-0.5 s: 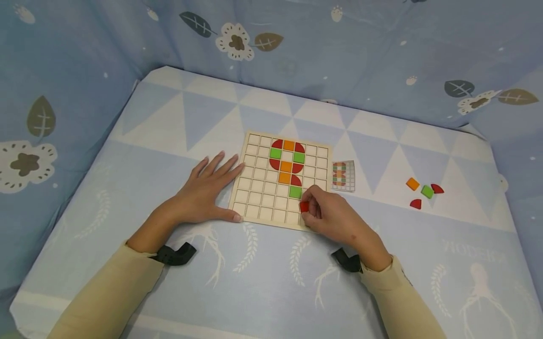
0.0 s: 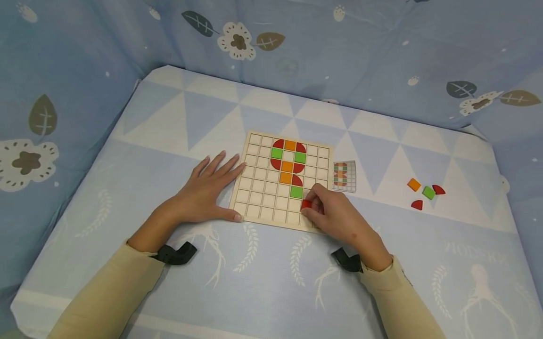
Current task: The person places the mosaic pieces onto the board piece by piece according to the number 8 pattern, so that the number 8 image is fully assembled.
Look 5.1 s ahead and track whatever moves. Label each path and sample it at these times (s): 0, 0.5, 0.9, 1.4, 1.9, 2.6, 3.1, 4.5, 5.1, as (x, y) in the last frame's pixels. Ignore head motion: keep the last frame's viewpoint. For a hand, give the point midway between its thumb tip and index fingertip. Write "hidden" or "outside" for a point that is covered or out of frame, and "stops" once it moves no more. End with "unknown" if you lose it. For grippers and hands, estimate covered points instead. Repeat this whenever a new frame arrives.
right hand: (302, 208) (302, 208) (301, 209) (300, 208) (300, 208) (300, 208) (301, 206) (388, 199) (386, 187)

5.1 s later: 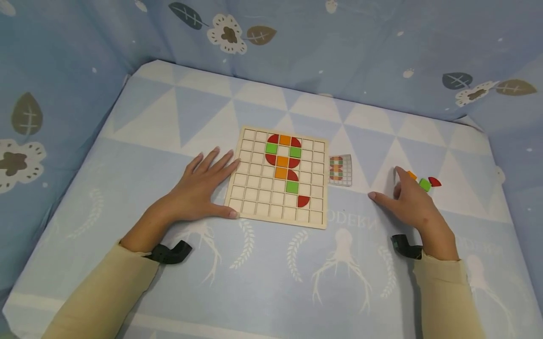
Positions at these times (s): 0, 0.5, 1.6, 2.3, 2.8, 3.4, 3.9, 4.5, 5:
red quarter-circle mosaic piece: (303, 201) (303, 201) (303, 201) (303, 201) (303, 201) (300, 202) (291, 197) stops
green square mosaic piece: (425, 185) (425, 185) (419, 191) stops
right hand: (382, 182) (417, 191) (419, 196) (392, 197) (302, 207) (300, 206) (295, 198) (287, 196) unknown

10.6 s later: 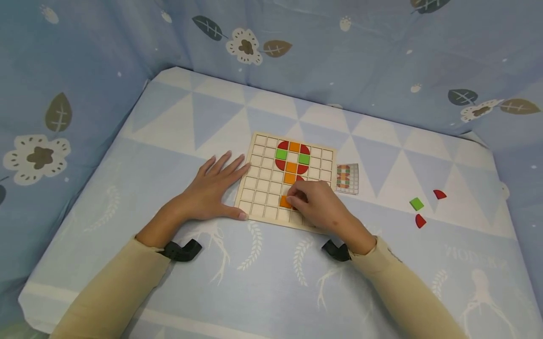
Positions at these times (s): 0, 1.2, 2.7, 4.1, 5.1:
red quarter-circle mosaic piece: (420, 220) (420, 220) (396, 211) (273, 199) (272, 199)
right hand: (286, 201) (339, 201) (396, 211) (276, 196) (302, 201)

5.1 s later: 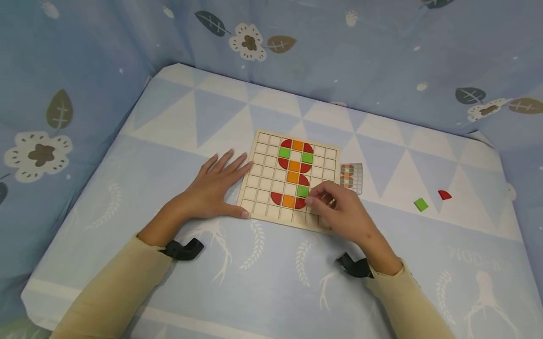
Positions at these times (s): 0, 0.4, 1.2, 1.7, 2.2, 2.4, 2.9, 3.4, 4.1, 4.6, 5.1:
green square mosaic piece: (421, 204) (421, 204) (421, 204) (425, 198) (424, 202) (403, 192) (303, 183) (278, 184) stops
right hand: (306, 201) (355, 207) (430, 200) (427, 198) (423, 204) (403, 194) (305, 183) (279, 185) (279, 186) (281, 191) (394, 187)

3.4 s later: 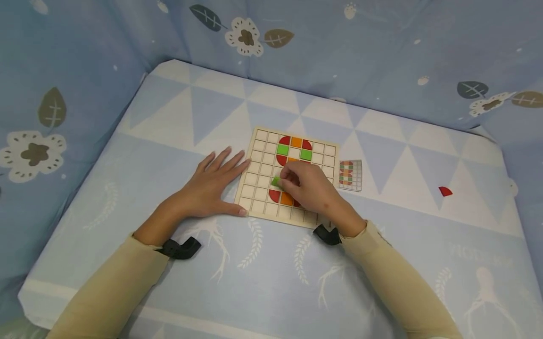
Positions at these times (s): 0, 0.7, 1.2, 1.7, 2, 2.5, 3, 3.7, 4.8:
red quarter-circle mosaic piece: (445, 191) (445, 191) (445, 191) (445, 191) (445, 191) (445, 191) (441, 197) (436, 204) hidden
right hand: (278, 183) (278, 183) (280, 189) (394, 184) (408, 190) (403, 192) (436, 191) (436, 207) unknown

